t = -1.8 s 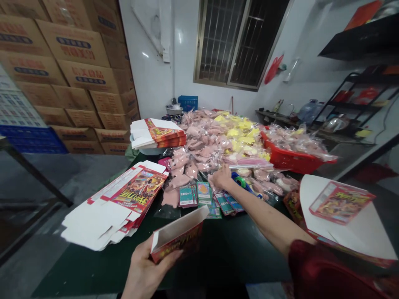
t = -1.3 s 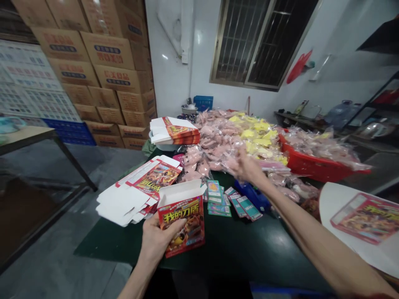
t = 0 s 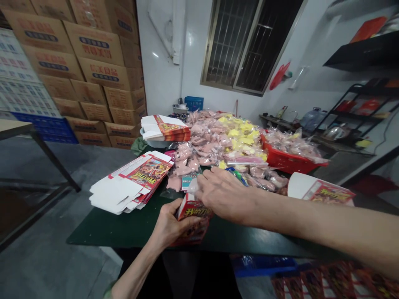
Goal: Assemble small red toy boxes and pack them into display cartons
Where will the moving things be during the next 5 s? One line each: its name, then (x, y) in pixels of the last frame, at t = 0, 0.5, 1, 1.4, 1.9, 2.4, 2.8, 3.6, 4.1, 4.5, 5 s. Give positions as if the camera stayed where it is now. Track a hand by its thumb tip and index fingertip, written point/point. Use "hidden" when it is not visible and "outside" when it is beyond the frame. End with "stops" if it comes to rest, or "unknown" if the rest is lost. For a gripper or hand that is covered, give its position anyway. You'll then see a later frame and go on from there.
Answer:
red toy box: (193, 223) (201, 229) (196, 216) (186, 209) (165, 215) (166, 216) (167, 216) (165, 217) (166, 217) (178, 218) (174, 222)
bagged pink plush toy: (195, 189) (195, 193) (195, 197) hidden hidden hidden (162, 212) (164, 214) (164, 212) hidden hidden
bunch of teal trading cards: hidden hidden hidden hidden hidden hidden hidden (204, 181) (208, 181) (205, 195) (198, 200)
teal trading card: hidden hidden hidden hidden (230, 193) (229, 194) (206, 200) stops
left hand: (200, 216)/(195, 208) (205, 215)/(200, 206) (193, 217)/(189, 205) (182, 217)/(177, 208) (161, 218)/(155, 210) (160, 219)/(155, 212) (161, 220)/(156, 210) (158, 222)/(156, 216) (160, 220)/(157, 211) (171, 220)/(164, 204) (178, 223)/(163, 201)
right hand: (205, 198)/(207, 200) (199, 194)/(197, 195) (212, 195)/(205, 194) (203, 225)/(189, 208) (244, 203)/(235, 199) (231, 200)/(234, 204) (231, 185)/(222, 180) (206, 185)/(207, 186) (208, 177)/(209, 179) (219, 193)/(218, 175) (184, 214)/(177, 198)

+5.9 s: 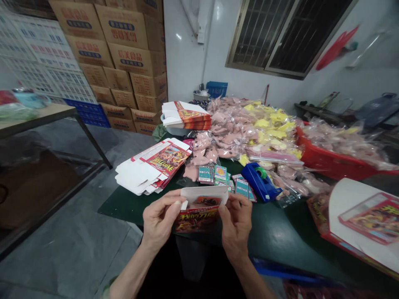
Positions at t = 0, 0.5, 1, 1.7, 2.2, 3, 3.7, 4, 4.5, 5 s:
red toy box: (199, 213) (204, 214) (199, 214) (195, 215) (198, 214) (202, 205) (200, 200) stops
left hand: (177, 205)/(182, 206) (183, 197)/(188, 200) (191, 206)/(193, 202) (188, 218)/(191, 207) (198, 223)/(197, 208) (194, 201)/(193, 195) (195, 199)/(188, 187) (196, 200)/(189, 188) (196, 198)/(189, 187) (198, 200)/(191, 191)
right hand: (222, 206)/(228, 196) (228, 211)/(227, 201) (221, 216)/(219, 206) (220, 218)/(214, 214) (218, 226)/(215, 209) (248, 198)/(252, 183) (270, 182)/(269, 184) (268, 181)/(268, 183) (275, 189)/(274, 189) (239, 204)/(238, 213)

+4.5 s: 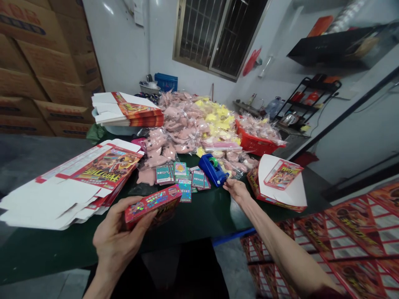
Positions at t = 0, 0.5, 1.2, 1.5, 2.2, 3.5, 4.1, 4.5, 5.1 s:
red toy box: (155, 208) (140, 222) hidden (147, 244) (327, 165) (299, 176) stops
red toy box: (105, 168) (105, 168) (105, 168) (105, 168) (105, 168) (105, 168) (103, 172) (145, 190) (151, 198)
left hand: (151, 209)/(140, 198) (154, 210)/(143, 203) (151, 213)/(159, 199) (147, 195)/(146, 185) (272, 200)/(276, 186) (169, 187)/(172, 179) (100, 196)/(68, 174) (148, 200)/(114, 177) (154, 203)/(145, 195)
right hand: (227, 175)/(226, 175) (197, 199)/(198, 208) (154, 217)/(161, 231) (179, 220)/(182, 225) (337, 178)/(339, 170) (226, 163)/(222, 159) (107, 146)/(117, 146) (142, 176)/(149, 182) (183, 188)/(191, 181)

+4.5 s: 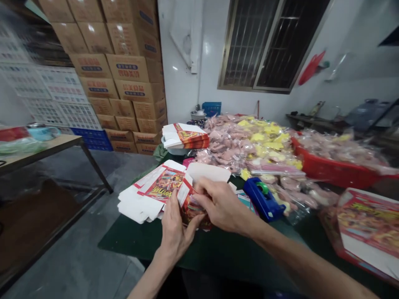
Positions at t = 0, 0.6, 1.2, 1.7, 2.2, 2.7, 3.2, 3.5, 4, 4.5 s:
red toy box: (195, 203) (197, 212) (211, 224) (218, 225) (218, 227) (222, 229) (218, 227) (208, 224) stops
left hand: (198, 213)/(177, 189) (202, 218)/(194, 208) (206, 222)/(194, 199) (205, 208)/(203, 196) (209, 220)/(220, 216) (217, 223)/(228, 220) (219, 233)/(226, 219) (208, 223)/(204, 203) (206, 223)/(205, 209) (205, 222)/(206, 208)
right hand: (197, 192)/(202, 199) (230, 210)/(238, 204) (240, 220)/(236, 216) (246, 216)/(240, 204) (247, 220)/(242, 216) (248, 221)/(243, 219) (246, 227)/(242, 217) (282, 209)/(277, 201) (277, 193)/(276, 196) (282, 204)/(281, 203)

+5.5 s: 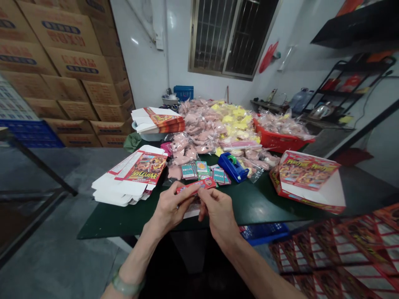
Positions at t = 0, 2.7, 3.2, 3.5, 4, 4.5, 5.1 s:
red toy box: (195, 193) hidden hidden hidden (204, 188) (206, 193) (209, 199)
bagged pink plush toy: hidden (219, 137) (213, 134) (217, 135) (218, 157) (234, 149) (229, 171)
right hand: (199, 188)/(202, 203) (223, 132)/(225, 137) (215, 132)/(220, 134) (229, 135)/(234, 133) (211, 173)/(211, 154) (237, 157)/(236, 157) (235, 174)/(233, 173)

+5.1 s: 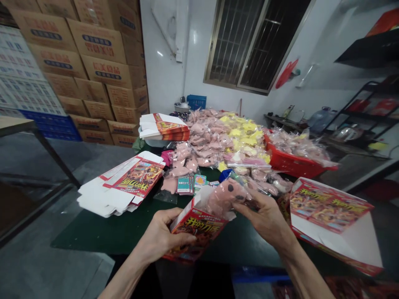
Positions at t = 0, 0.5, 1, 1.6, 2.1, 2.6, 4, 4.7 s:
red toy box: (196, 230) (181, 228) (124, 241) (125, 241) (125, 241) (126, 240) (138, 227) (183, 227)
bagged pink plush toy: (226, 198) (178, 217) (127, 236) (128, 237) (128, 237) (129, 236) (134, 224) (181, 224)
teal trading card: hidden hidden (201, 209) (208, 232) hidden hidden hidden (220, 206)
left hand: (197, 238)/(197, 223) (179, 250)/(178, 234) (130, 249)/(119, 243) unknown
right hand: (232, 203)/(230, 201) (189, 243)/(184, 223) (203, 222)/(202, 210) (219, 233)/(208, 225) (182, 195)/(183, 188) (184, 195)/(186, 191) (187, 186)/(188, 192) (224, 212)/(227, 206)

